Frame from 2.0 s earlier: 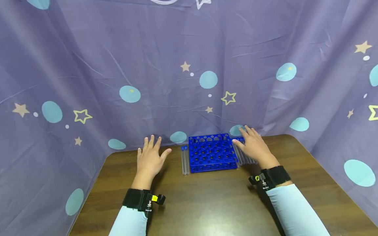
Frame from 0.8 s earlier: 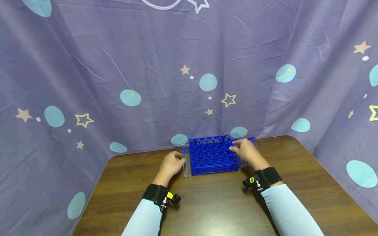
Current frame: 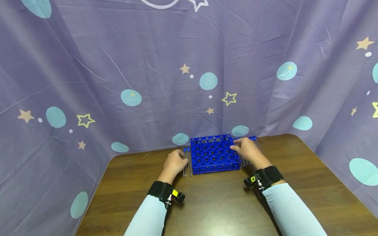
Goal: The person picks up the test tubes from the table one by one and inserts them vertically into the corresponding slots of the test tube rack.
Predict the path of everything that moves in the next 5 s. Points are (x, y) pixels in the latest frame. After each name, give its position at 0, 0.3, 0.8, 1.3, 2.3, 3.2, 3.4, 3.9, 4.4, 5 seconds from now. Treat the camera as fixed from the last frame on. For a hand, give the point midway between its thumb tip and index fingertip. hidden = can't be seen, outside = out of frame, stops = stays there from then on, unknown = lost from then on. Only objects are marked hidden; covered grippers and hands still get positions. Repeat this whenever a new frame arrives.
clear test tube with blue cap: (185, 163) (184, 163) (184, 162) (181, 153) (181, 131) (190, 134) (192, 132) (192, 135) stops
left hand: (181, 158) (179, 161) (179, 163) (176, 152) (178, 131) (187, 130) (187, 129) (187, 131) (188, 135) (188, 135)

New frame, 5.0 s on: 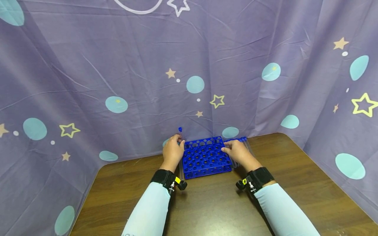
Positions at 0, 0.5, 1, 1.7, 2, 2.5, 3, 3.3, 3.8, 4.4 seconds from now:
left hand: (179, 139) (179, 142) (176, 157) (177, 165) (180, 166) stops
right hand: (218, 147) (218, 147) (218, 147) (218, 147) (218, 147) (224, 144) (243, 144) (245, 145) (247, 149) (248, 151)

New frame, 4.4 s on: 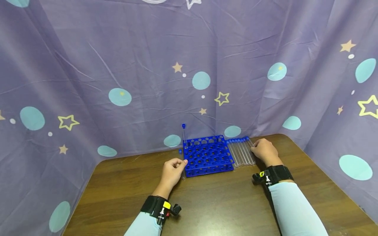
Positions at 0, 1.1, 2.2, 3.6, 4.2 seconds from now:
clear test tube with blue cap: (253, 150) (235, 133) (196, 127) (191, 136) (191, 137)
right hand: (250, 151) (231, 134) (191, 127) (189, 136) (188, 137)

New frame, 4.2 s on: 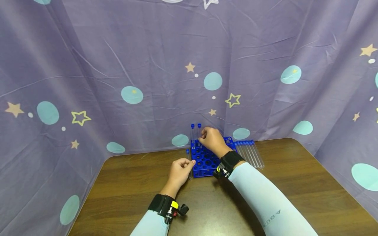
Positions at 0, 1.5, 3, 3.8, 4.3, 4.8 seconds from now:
right hand: (196, 137) (236, 138) (254, 148) (254, 150) stops

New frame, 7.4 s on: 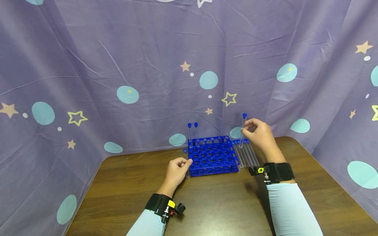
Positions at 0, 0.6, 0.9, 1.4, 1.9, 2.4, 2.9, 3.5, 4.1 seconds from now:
clear test tube with blue cap: (243, 130) (233, 129) (228, 131) (218, 131) (206, 129) (205, 132) stops
right hand: (239, 128) (230, 128) (225, 129) (214, 129) (203, 127) (200, 130) (201, 133) (203, 136) (219, 136)

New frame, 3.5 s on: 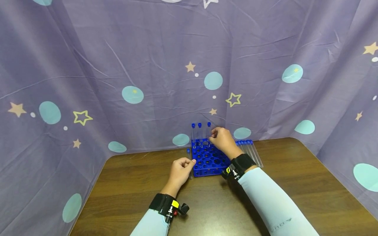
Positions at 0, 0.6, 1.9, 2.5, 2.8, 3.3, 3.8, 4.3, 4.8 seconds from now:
right hand: (207, 136) (222, 136) (252, 144) (251, 148) (251, 149) (252, 151) stops

